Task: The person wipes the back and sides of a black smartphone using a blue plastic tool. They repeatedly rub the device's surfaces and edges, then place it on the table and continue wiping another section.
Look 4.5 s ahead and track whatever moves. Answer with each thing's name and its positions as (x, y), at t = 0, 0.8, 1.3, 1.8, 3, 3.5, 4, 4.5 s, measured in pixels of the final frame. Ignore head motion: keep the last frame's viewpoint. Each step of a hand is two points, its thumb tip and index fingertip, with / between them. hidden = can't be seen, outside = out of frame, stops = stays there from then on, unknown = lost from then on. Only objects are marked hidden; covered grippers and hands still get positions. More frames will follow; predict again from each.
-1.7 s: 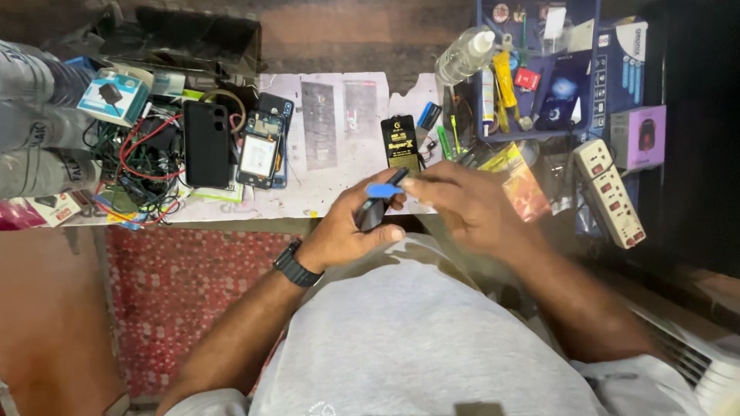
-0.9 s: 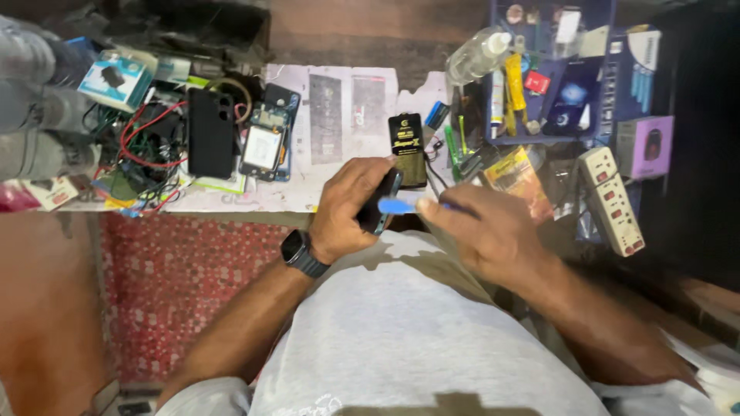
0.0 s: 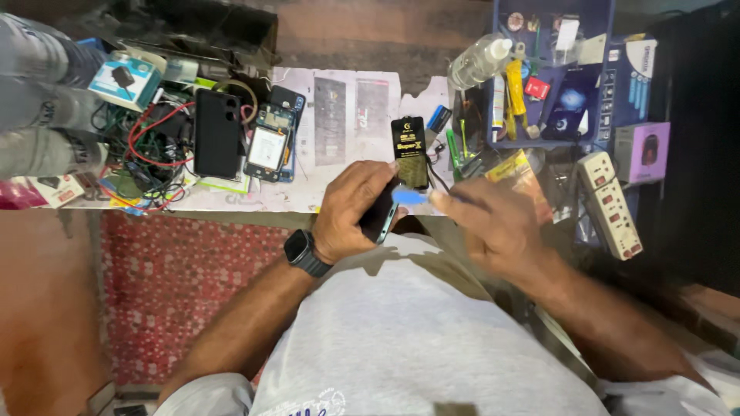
black smartphone: (383, 213) (381, 205) (381, 200) (382, 197) (381, 193) (388, 199) stops
left hand: (404, 211)/(395, 164) (404, 205)/(396, 156) (398, 210)/(395, 152) (404, 201)/(393, 149) (402, 199)/(394, 148) (412, 204)/(400, 148) stops
right hand: (466, 204)/(440, 182) (464, 218)/(434, 196) (459, 216)/(431, 195) (462, 217)/(431, 195) (457, 212)/(429, 195) (450, 216)/(429, 192) (446, 208)/(429, 192) (442, 209)/(425, 192)

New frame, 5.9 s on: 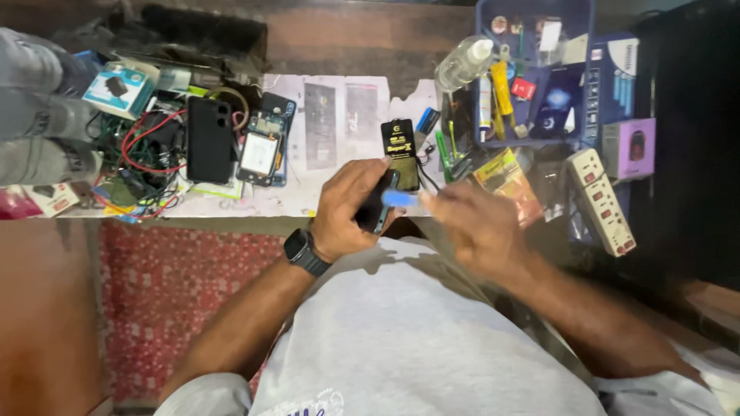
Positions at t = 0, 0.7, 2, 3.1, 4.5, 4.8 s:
black smartphone: (377, 203) (377, 200) (360, 178) (352, 217) stops
blue toothbrush: (430, 202) (420, 224) (434, 155) (382, 201) (382, 172) (417, 181)
left hand: (398, 208)/(389, 161) (403, 207)/(387, 155) (362, 187)/(388, 148) (345, 159)/(389, 190) (370, 235)/(388, 211) (358, 229)/(386, 195)
right hand: (452, 219)/(424, 201) (442, 225)/(415, 211) (443, 174)/(436, 155) (380, 239)/(383, 217) (402, 197)/(375, 169) (424, 194)/(404, 167)

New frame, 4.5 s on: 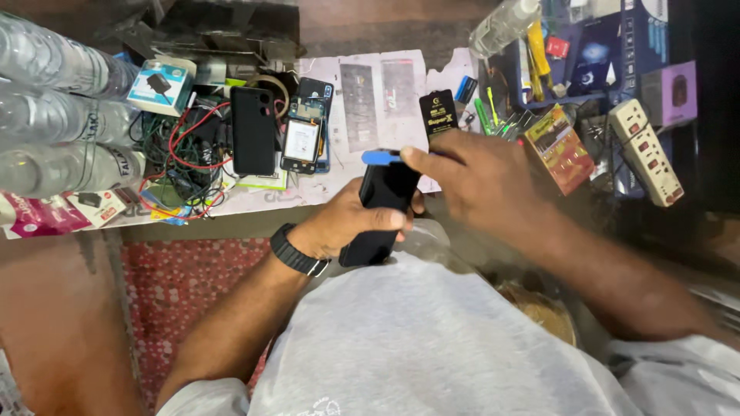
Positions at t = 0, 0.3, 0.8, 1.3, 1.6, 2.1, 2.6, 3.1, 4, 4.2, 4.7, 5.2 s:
black smartphone: (380, 211) (379, 206) (378, 208) (380, 200) (381, 146) (429, 199) (432, 186) (425, 159) (427, 167) stops
blue toothbrush: (414, 157) (449, 164) (446, 176) (454, 168) (479, 160) (491, 144) (461, 180) (477, 165) (478, 177) (481, 180) (481, 170) (477, 192)
left hand: (404, 222)/(418, 198) (393, 217)/(416, 182) (380, 203)/(394, 181) (379, 192)/(398, 175) (374, 146)/(373, 121) (399, 180)/(456, 159) (452, 209)/(458, 130) (434, 182)/(438, 122) stops
right hand: (435, 181)/(408, 155) (456, 177)/(436, 150) (463, 186)/(442, 171) (465, 184)/(439, 172) (472, 176)/(468, 142) (473, 170)/(465, 152) (464, 174)/(485, 183) (486, 176)/(478, 150) (493, 189)/(476, 165) (490, 182)/(478, 158) (496, 178)/(479, 163) (484, 190)/(472, 176)

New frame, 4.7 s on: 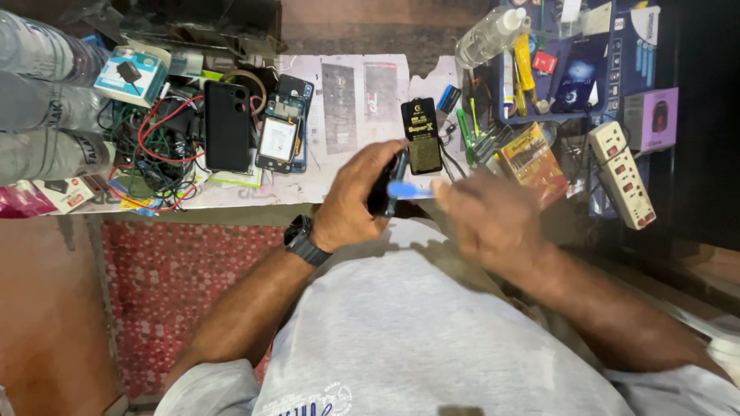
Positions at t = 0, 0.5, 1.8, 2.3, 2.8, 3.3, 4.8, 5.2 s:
black smartphone: (387, 185) (389, 187) (384, 189) (386, 197) (358, 205) (369, 212) (374, 216) (375, 213)
blue toothbrush: (439, 192) (432, 215) (434, 206) (412, 219) (453, 163) (407, 177) (435, 166) (404, 169)
left hand: (394, 197)/(405, 140) (395, 194)/(401, 139) (397, 204)/(401, 146) (400, 203)/(401, 151) (367, 218)/(394, 147) (381, 225)/(407, 158) (395, 217)/(409, 152) (398, 215)/(410, 150)
right hand: (456, 200)/(434, 185) (442, 211)/(426, 199) (444, 209)/(429, 199) (429, 218)/(407, 203) (452, 178)/(456, 154) (439, 190)/(408, 167) (441, 167)/(418, 154) (438, 180)/(414, 167)

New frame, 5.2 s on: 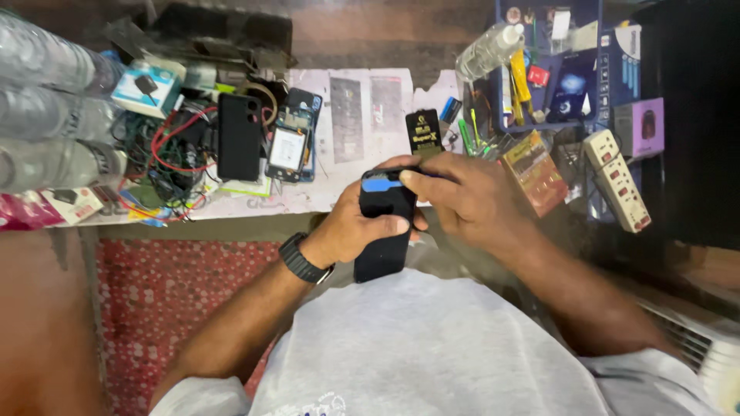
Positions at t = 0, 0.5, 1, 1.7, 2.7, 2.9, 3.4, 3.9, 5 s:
black smartphone: (384, 225) (388, 223) (383, 226) (396, 212) (372, 168) (390, 163) (395, 180) stops
blue toothbrush: (410, 183) (418, 184) (464, 180) (447, 163) (550, 108) (556, 106) (561, 107) (543, 107) (529, 131)
small clear bottle with white cap: (488, 52) (488, 52) (488, 52) (488, 52) (488, 52) (488, 52) (501, 79) (503, 77) (510, 61)
left hand: (406, 227)/(416, 165) (406, 225)/(417, 164) (409, 221)/(420, 164) (430, 185)/(444, 154) (402, 149)/(389, 139) (437, 127)/(425, 102) (578, 51)/(576, 39) (563, 48)/(566, 48) (533, 52)/(519, 29)
right hand: (443, 194)/(421, 181) (451, 199)/(424, 183) (466, 185)/(457, 167) (448, 171)/(446, 150) (541, 117)/(549, 102) (552, 106)/(566, 89) (558, 105)/(567, 87) (547, 100)/(556, 81) (540, 112)/(555, 92)

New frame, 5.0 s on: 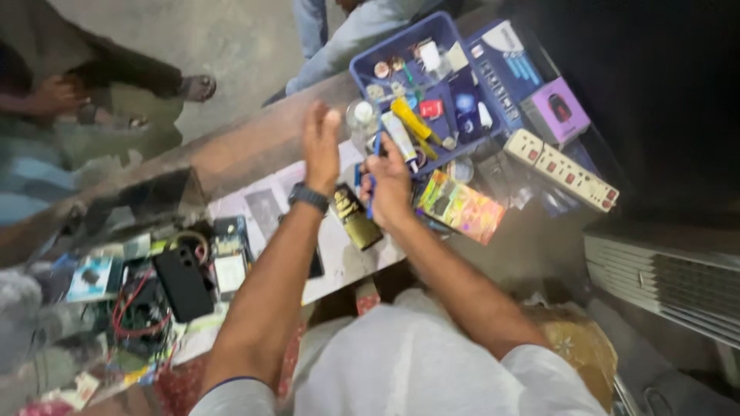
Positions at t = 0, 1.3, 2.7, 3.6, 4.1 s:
black smartphone: (312, 254) (299, 233) (282, 267) (268, 268) (262, 271)
blue toothbrush: (375, 173) (310, 228) (273, 245) (250, 249) (249, 244)
left hand: (336, 115)/(320, 100) (302, 231)/(285, 228) (287, 275)/(285, 255) (276, 274)/(277, 255) (268, 282)/(272, 257)
right hand: (369, 157)/(381, 130) (301, 220)/(287, 203) (287, 258)/(254, 244) (273, 263)/(249, 243) (275, 260)/(251, 246)

